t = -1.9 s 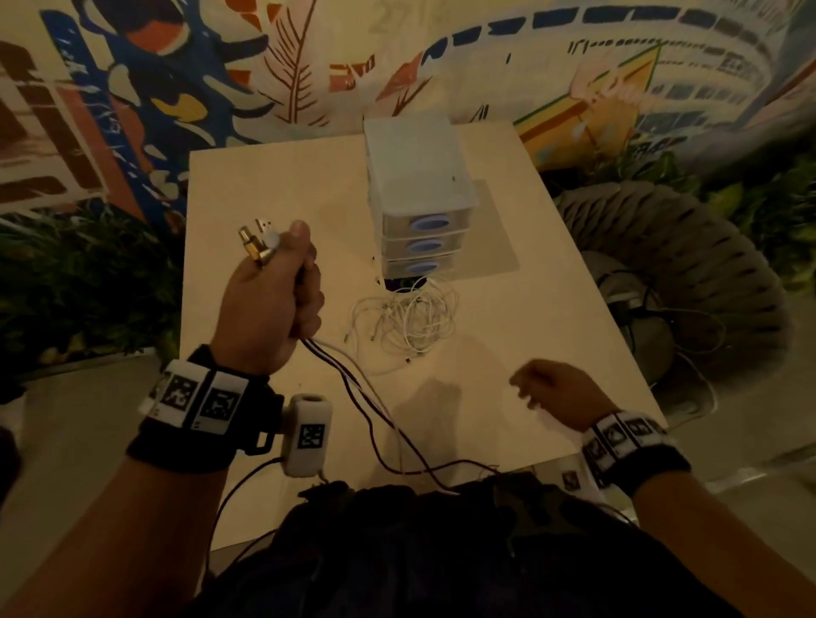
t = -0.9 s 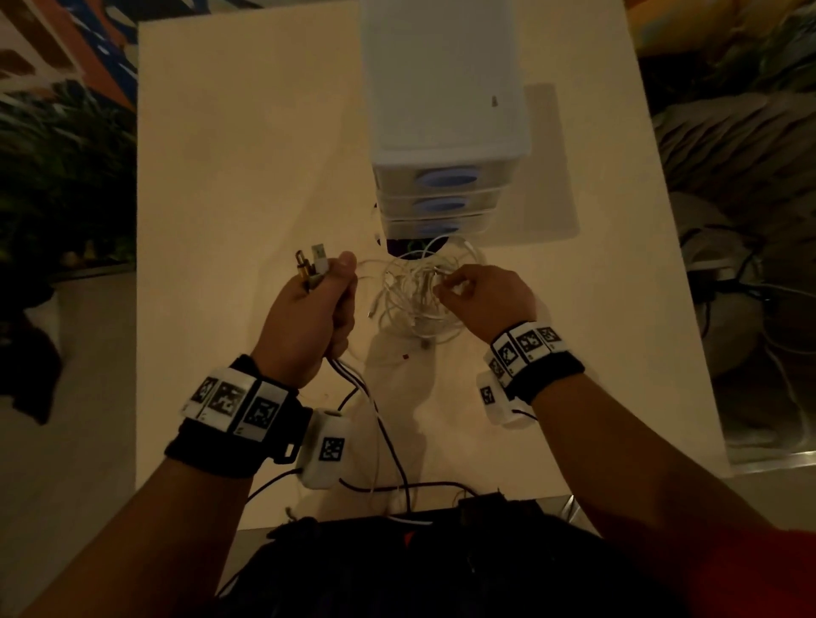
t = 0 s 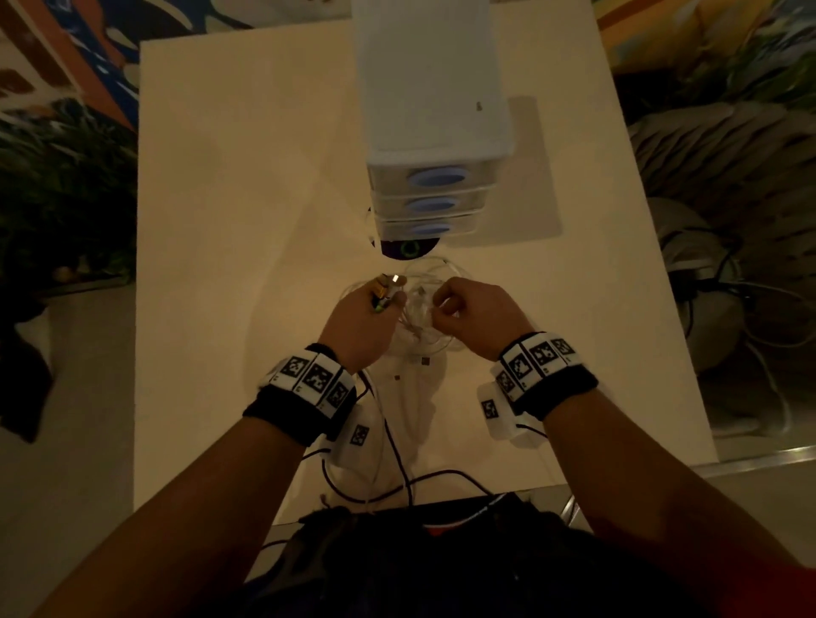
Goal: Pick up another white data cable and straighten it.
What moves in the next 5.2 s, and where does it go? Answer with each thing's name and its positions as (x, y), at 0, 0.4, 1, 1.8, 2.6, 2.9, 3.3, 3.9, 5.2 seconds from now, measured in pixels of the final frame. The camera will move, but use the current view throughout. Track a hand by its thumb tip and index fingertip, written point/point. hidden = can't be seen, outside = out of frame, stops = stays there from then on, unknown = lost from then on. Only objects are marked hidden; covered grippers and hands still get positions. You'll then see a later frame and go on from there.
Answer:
bundle of black and white cables: (380, 410) (383, 407) (379, 413) (373, 393) (369, 394) (365, 393) (367, 395) (379, 388) (360, 376)
white data cable: hidden (458, 270) (444, 290) (443, 292) (487, 284) (489, 288) (487, 287) (434, 325) (423, 279)
tangled pile of white cables: (418, 306) (430, 304) (437, 313) (430, 314) (434, 313) (432, 315) (433, 314) (429, 330) (418, 312)
left hand: (401, 290)/(408, 279) (391, 283)/(387, 299) (447, 310)/(432, 266) (425, 290)/(414, 302) (407, 297)/(405, 296) (407, 298)/(397, 304) (402, 302)/(382, 288) (436, 291)/(421, 332) (384, 269)/(393, 279)
right hand: (434, 317)/(435, 306) (458, 270)/(454, 277) (441, 269)/(442, 277) (435, 310)/(432, 295) (508, 274)/(507, 274) (512, 263)/(512, 269) (505, 257)/(507, 266) (458, 320)/(459, 304) (440, 283)/(438, 286)

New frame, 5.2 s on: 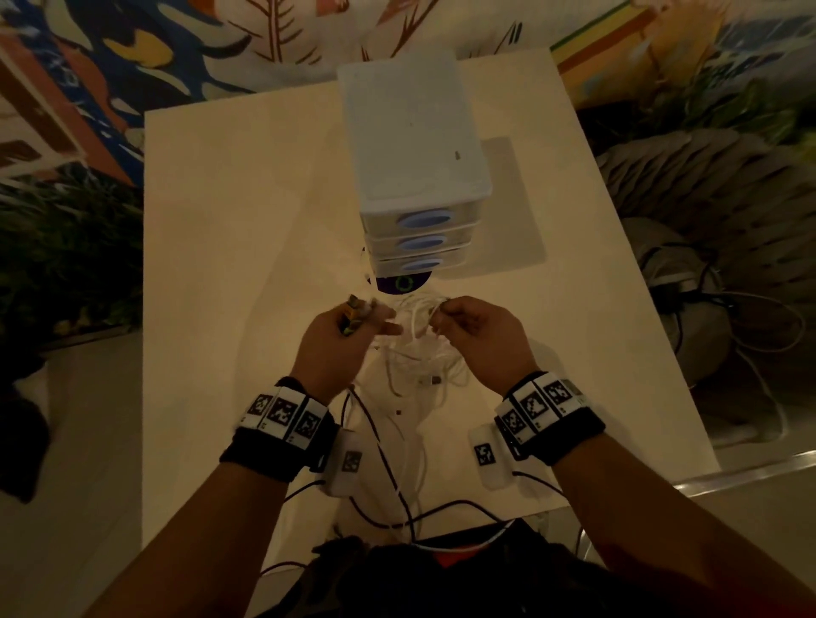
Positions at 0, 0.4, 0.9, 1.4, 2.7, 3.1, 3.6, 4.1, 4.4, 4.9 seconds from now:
bundle of black and white cables: (365, 410) (377, 416) (368, 400) (366, 398) (363, 399) (355, 409) (338, 431) (320, 441) (313, 474) (345, 495)
white data cable: (418, 312) (414, 318) (394, 293) (394, 291) (403, 298) (388, 312) (375, 281) (431, 273) (534, 328) (378, 405)
tangled pile of white cables: (416, 344) (422, 349) (425, 331) (425, 330) (419, 340) (414, 347) (419, 352) stops
left hand: (381, 306)/(390, 315) (412, 318)/(414, 319) (359, 285)/(367, 291) (352, 283)/(361, 284) (334, 277)/(343, 275) (339, 280)/(350, 280) (381, 324)/(354, 273) (356, 332)/(343, 288) (367, 388)/(358, 370) (335, 335)/(395, 335)
right hand: (434, 315)/(432, 318) (425, 319)/(428, 327) (465, 334)/(482, 324) (425, 350)/(424, 320) (399, 360)/(399, 326) (378, 359)/(381, 347) (374, 320)/(367, 313) (535, 268)/(531, 258) (555, 235)/(538, 249) (379, 383)/(394, 411)

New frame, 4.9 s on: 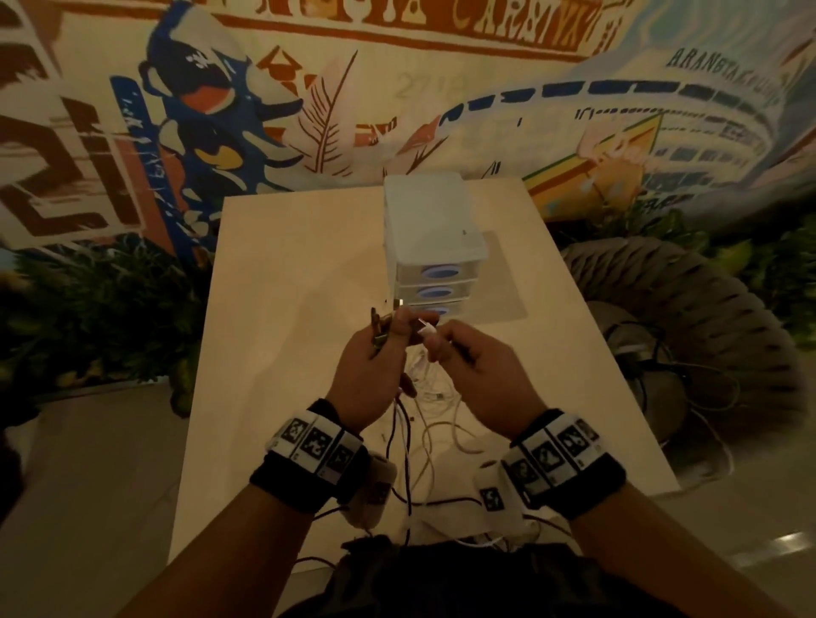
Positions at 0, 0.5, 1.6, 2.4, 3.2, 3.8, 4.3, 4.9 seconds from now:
bundle of black and white cables: (400, 420) (439, 389) (472, 406) (414, 415) (357, 442) (364, 419) (372, 429) (383, 420)
white data cable: (426, 357) (448, 367) (478, 428) (432, 425) (354, 464) hidden hidden hidden
white data cable: hidden hidden hidden hidden (372, 363) (374, 359) (387, 338) (401, 339)
left hand: (405, 307)/(436, 317) (425, 280)/(450, 309) (501, 309)/(506, 306) (362, 296)/(352, 336) (329, 332)/(307, 373) (359, 341)/(344, 366) (374, 349)/(385, 358) (392, 338)/(395, 343)
right hand: (429, 339)/(436, 362) (436, 331)/(437, 358) (440, 428)/(415, 369) (488, 487)/(528, 510) (463, 433)/(469, 431) (378, 356)/(386, 354) (393, 360)/(401, 357) (406, 365)/(407, 344)

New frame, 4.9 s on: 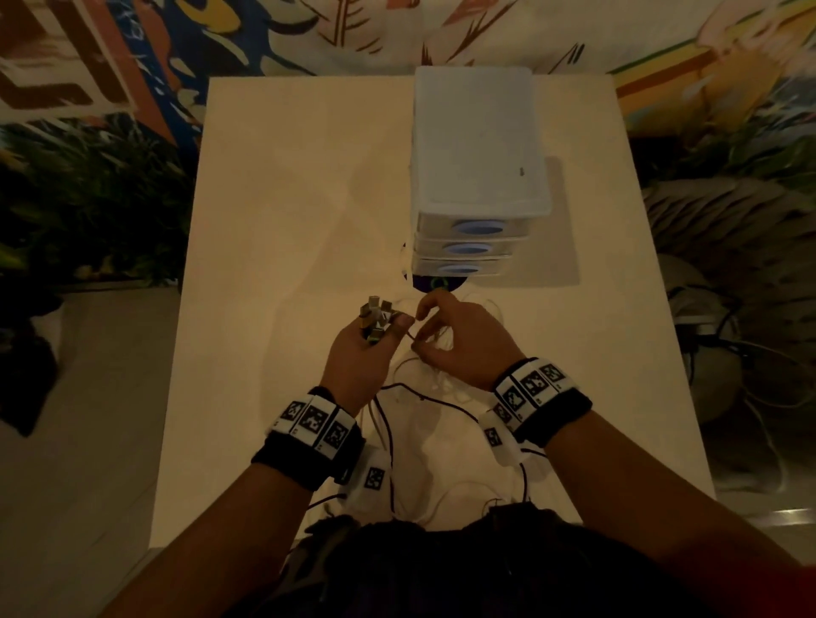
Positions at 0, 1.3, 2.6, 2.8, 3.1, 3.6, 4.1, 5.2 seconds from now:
bundle of black and white cables: (380, 414) (370, 415) (401, 410) (389, 410) (405, 404) (381, 407) (392, 402) (379, 405)
white data cable: (411, 331) (430, 312) (464, 299) (471, 315) (464, 309) (481, 304) (456, 303) (455, 313)
tangled pile of white cables: (444, 347) (460, 352) (459, 342) (473, 344) (456, 362) (477, 355) (458, 356) (443, 346)
left hand: (403, 313)/(406, 316) (390, 332)/(400, 327) (445, 332)/(430, 290) (418, 326)/(413, 304) (454, 320)/(440, 339) (409, 312)/(404, 322) (417, 290)/(419, 320) (404, 327)/(413, 324)
right hand: (417, 346)/(421, 319) (472, 322)/(481, 320) (474, 295)/(458, 304) (500, 290)/(483, 310) (445, 335)/(443, 328) (554, 284)/(533, 292) (477, 328)/(465, 339) (465, 326)/(467, 325)

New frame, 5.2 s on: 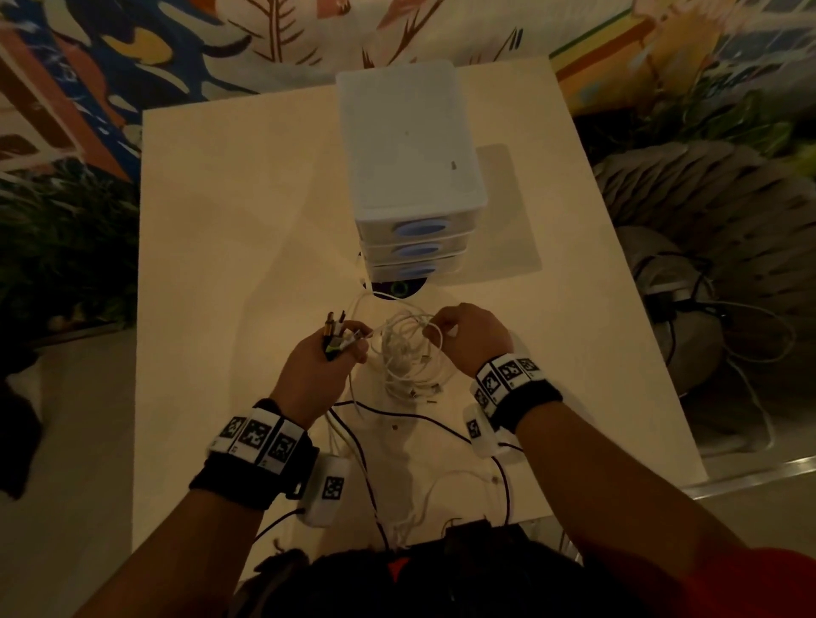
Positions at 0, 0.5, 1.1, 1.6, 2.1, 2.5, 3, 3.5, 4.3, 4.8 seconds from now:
bundle of black and white cables: (343, 423) (339, 423) (358, 422) (376, 410) (382, 422) (380, 424) (366, 432) (357, 439) (355, 438) (362, 421)
white data cable: (405, 319) (406, 318) (415, 318) (427, 310) (433, 303) (429, 326) (467, 303) (426, 324) (409, 344) (410, 333)
tangled pile of white cables: (411, 352) (428, 351) (439, 347) (441, 352) (444, 351) (440, 362) (436, 363) (429, 359) (432, 366) (412, 371)
left hand: (361, 339)/(368, 335) (349, 330)/(355, 330) (384, 318)/(374, 316) (406, 306)/(405, 327) (426, 327)/(379, 304) (425, 321)/(420, 318) (419, 332)/(406, 339) (398, 355)/(391, 358) (406, 352)/(396, 350) (369, 331)/(373, 328)
right hand: (429, 328)/(433, 326) (466, 319)/(454, 315) (443, 318)/(460, 323) (454, 316)/(466, 321) (465, 308)/(465, 318) (445, 320)/(440, 330) (503, 329)/(483, 296) (427, 305)/(435, 305) (406, 337)/(420, 338) (425, 328)/(435, 336)

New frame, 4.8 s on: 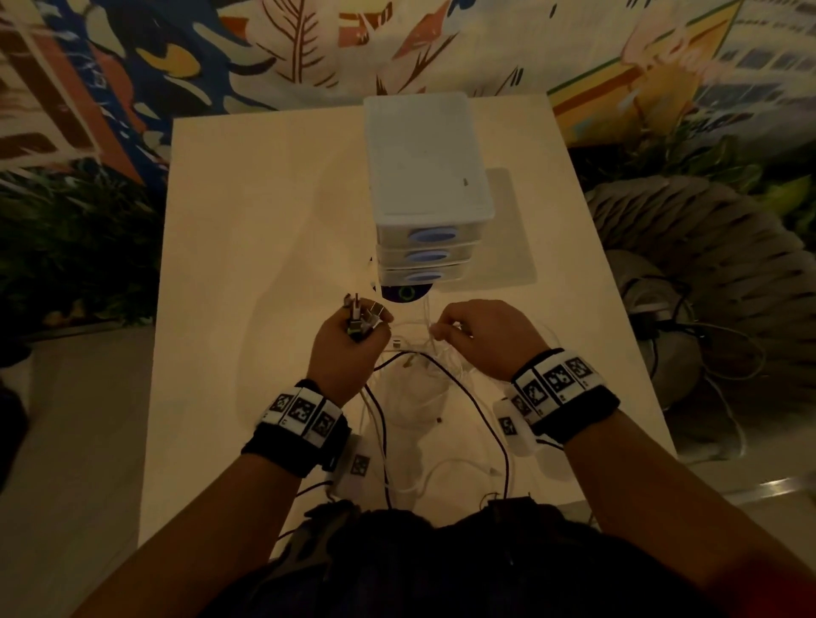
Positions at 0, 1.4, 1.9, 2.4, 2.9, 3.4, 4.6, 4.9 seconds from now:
bundle of black and white cables: (375, 405) (364, 407) (393, 428) (375, 396) (378, 400) (375, 403) (368, 399) (357, 402)
white data cable: (421, 327) (436, 329) (460, 335) (510, 292) (515, 291) (501, 332) (486, 289) (486, 281)
tangled pile of white cables: (421, 363) (427, 363) (448, 378) (435, 360) stops
left hand: (383, 325)/(389, 321) (361, 307)/(368, 305) (457, 350)/(455, 340) (365, 285)/(367, 287) (370, 286)/(371, 291) (382, 296)/(379, 305) (365, 291)/(362, 296) (352, 303)/(350, 310)
right hand: (435, 323)/(443, 332) (468, 317)/(480, 333) (462, 319)/(480, 344) (558, 297)/(562, 317) (541, 288)/(556, 270) (522, 270)/(508, 284) (512, 304)/(530, 319) (520, 303)/(518, 299)

